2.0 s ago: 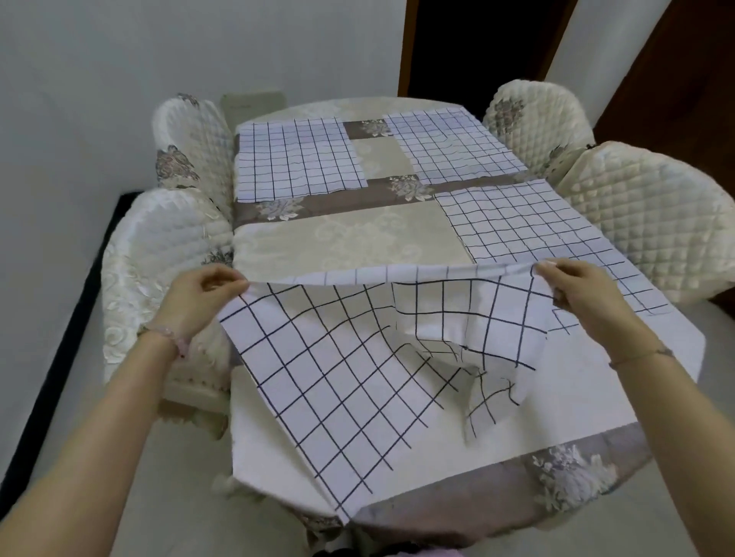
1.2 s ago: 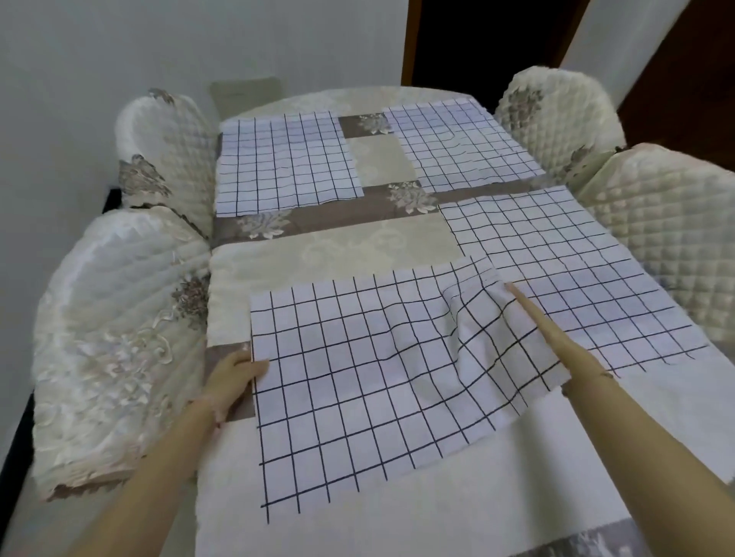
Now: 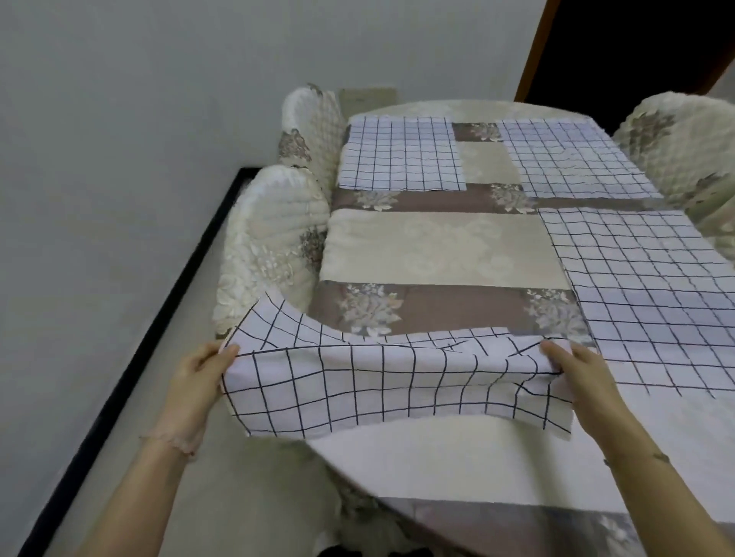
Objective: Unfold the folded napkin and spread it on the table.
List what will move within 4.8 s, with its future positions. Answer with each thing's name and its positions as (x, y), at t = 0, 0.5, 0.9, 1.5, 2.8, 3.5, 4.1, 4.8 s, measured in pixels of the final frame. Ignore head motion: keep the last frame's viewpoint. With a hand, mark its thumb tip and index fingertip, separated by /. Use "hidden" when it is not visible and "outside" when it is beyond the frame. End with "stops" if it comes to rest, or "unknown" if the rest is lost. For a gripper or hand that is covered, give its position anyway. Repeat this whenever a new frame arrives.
white grid-patterned napkin: (396, 373) (84, 523) outside (91, 203) (375, 233) (391, 273) stops
left hand: (237, 346)/(245, 347) outside outside outside (411, 162)/(411, 169) (393, 208)/(404, 206) (360, 234)/(382, 230) (348, 220)/(387, 230)
right hand: (541, 342)/(550, 356) (253, 420)/(249, 437) (138, 364)/(138, 376) (183, 145)/(179, 156) (387, 320)/(389, 301) (395, 360)/(406, 381) (404, 335)/(421, 343) (404, 327)/(432, 335)

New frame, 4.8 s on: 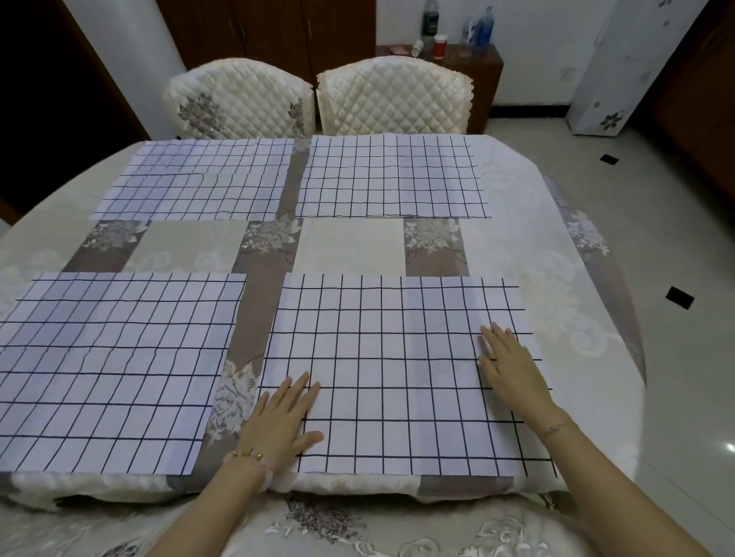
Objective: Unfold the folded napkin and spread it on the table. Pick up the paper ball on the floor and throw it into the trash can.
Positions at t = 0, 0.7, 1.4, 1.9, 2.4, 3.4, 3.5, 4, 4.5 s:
white grid-patterned napkin: (402, 370) (269, 449) stops
left hand: (323, 432)/(313, 377) (322, 412)/(318, 370) outside unknown
right hand: (482, 355)/(483, 327) (515, 416)/(506, 401) outside unknown

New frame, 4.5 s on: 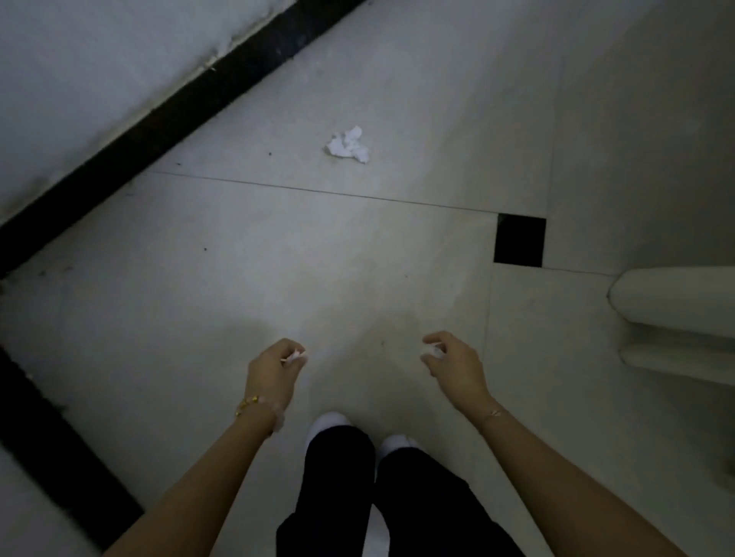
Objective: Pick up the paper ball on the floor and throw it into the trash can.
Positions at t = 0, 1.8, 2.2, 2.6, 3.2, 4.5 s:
small white paper ball: (294, 357) hidden hidden hidden hidden outside
small white paper ball: (436, 350) hidden hidden hidden hidden outside

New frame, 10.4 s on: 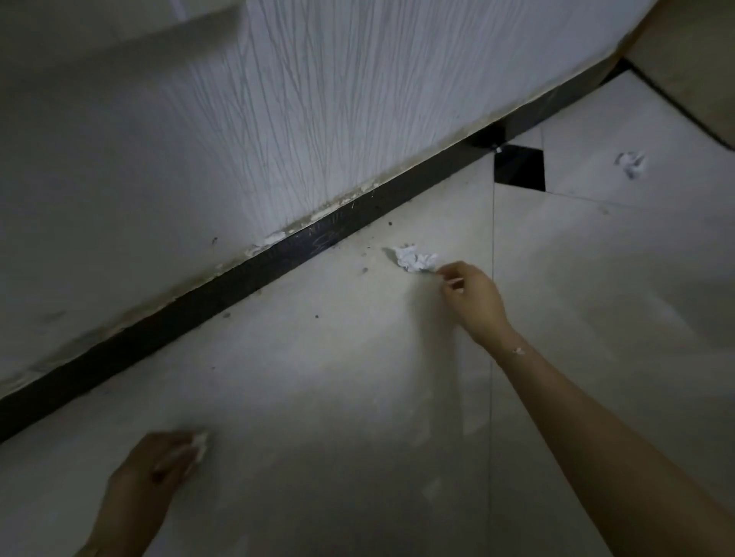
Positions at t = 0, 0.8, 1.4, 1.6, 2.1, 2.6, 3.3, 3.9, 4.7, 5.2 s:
large crumpled white paper ball: (193, 450) (272, 369) hidden hidden hidden hidden hidden hidden hidden hidden
crumpled white paper ball: (413, 260) (417, 282) hidden hidden hidden hidden hidden hidden hidden hidden
left hand: (196, 457)/(207, 439) (277, 366)/(286, 357) unknown
right hand: (445, 285)/(439, 272) (423, 285)/(413, 287) unknown

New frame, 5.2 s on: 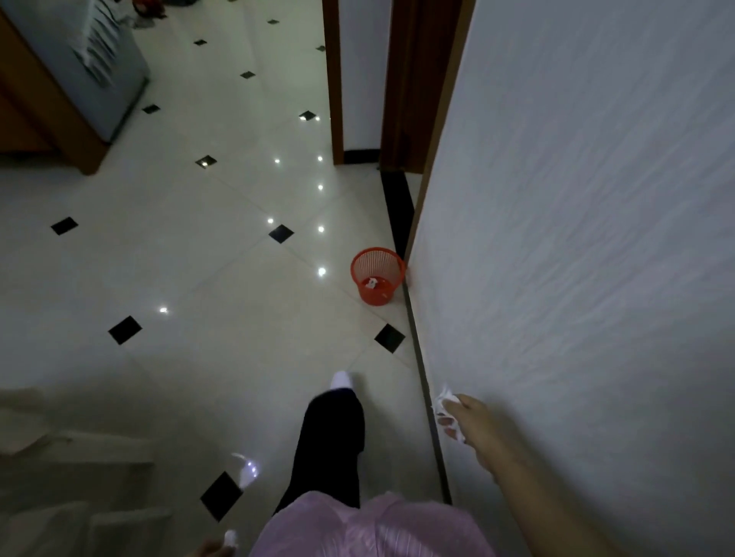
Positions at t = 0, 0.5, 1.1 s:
large crumpled white paper ball: (274, 430) (294, 284) (367, 225)
crumpled white paper ball: (449, 411) (423, 272) (398, 225)
right hand: (440, 402)/(435, 414) (419, 272)/(415, 278) (400, 218)/(395, 224)

